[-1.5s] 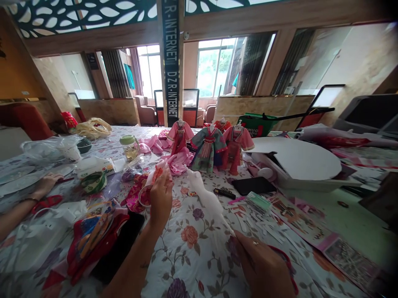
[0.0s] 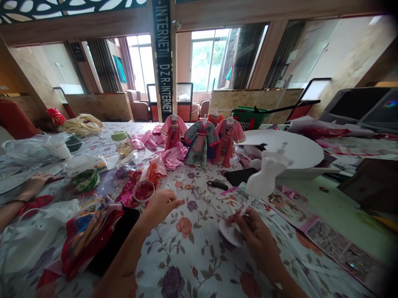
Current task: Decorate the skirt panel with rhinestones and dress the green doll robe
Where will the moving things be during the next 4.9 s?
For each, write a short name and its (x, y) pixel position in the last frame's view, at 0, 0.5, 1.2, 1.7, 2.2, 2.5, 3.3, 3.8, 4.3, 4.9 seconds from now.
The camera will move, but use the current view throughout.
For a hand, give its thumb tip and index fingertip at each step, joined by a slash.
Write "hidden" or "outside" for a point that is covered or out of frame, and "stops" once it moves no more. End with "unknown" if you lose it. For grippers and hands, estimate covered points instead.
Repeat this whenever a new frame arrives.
white miniature dress form: (262, 183) (268, 191) (215, 174) (230, 159) (212, 165) (246, 157) (206, 168) (206, 167) (209, 166) (211, 163)
rhinestone-decorated strip: (185, 186) (192, 183) (177, 194) (164, 203) (164, 203) (164, 203) (164, 203) (164, 203) (164, 203) hidden
left hand: (184, 199)/(180, 208) (194, 182)/(191, 181) (187, 210)/(186, 202) (186, 209)/(188, 196) (190, 214)/(191, 222) (190, 215)/(192, 222) (187, 218)/(193, 221) (208, 225)/(202, 203) (214, 224)/(206, 198) (185, 202)/(187, 200)
right hand: (236, 213)/(235, 217) (233, 212)/(233, 214) (202, 199)/(204, 203) (213, 183)/(214, 186) (202, 189)/(206, 191) (218, 172)/(222, 176) (204, 191)/(202, 188) (205, 203)/(198, 193) (202, 190)/(201, 193) (208, 189)/(206, 182)

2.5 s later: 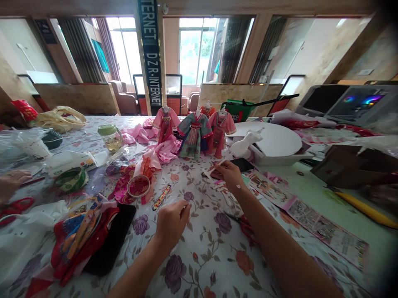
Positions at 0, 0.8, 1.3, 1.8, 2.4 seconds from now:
white miniature dress form: (239, 147) (201, 160) (200, 159) (203, 157) (205, 155)
left hand: (189, 206)/(190, 212) (186, 209)/(191, 211) (205, 213)/(198, 193) (211, 212)/(202, 188) (182, 194)/(184, 191)
right hand: (213, 162)/(216, 166) (200, 182)/(197, 179) (201, 193)/(194, 185) (197, 181)/(197, 184) (204, 180)/(201, 174)

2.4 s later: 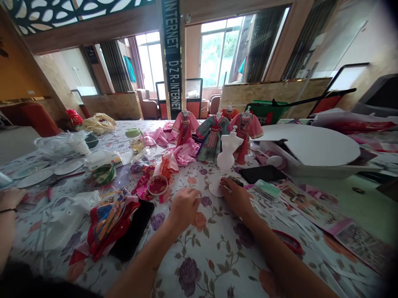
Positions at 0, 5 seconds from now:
pink and orange loose doll garment: (167, 166) (250, 220)
left hand: (199, 198)/(201, 195) (235, 228)/(236, 227)

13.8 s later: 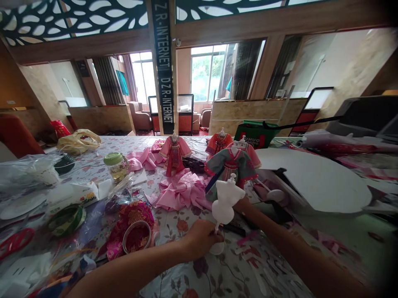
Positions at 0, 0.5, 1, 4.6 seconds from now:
white miniature dress form: (223, 210) (170, 181) (184, 188) (202, 208)
green doll robe on a stand: hidden (227, 167) (249, 158) (213, 159)
left hand: (222, 239)/(223, 241) (184, 208)/(184, 211) (193, 214)/(193, 218) unknown

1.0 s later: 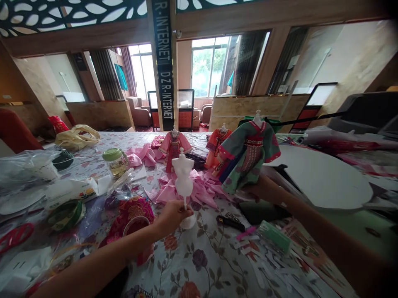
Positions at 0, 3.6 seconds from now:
white miniature dress form: (184, 185) (202, 205)
green doll robe on a stand: (250, 155) (213, 155)
right hand: (240, 180)/(242, 184) (252, 278)/(235, 257)

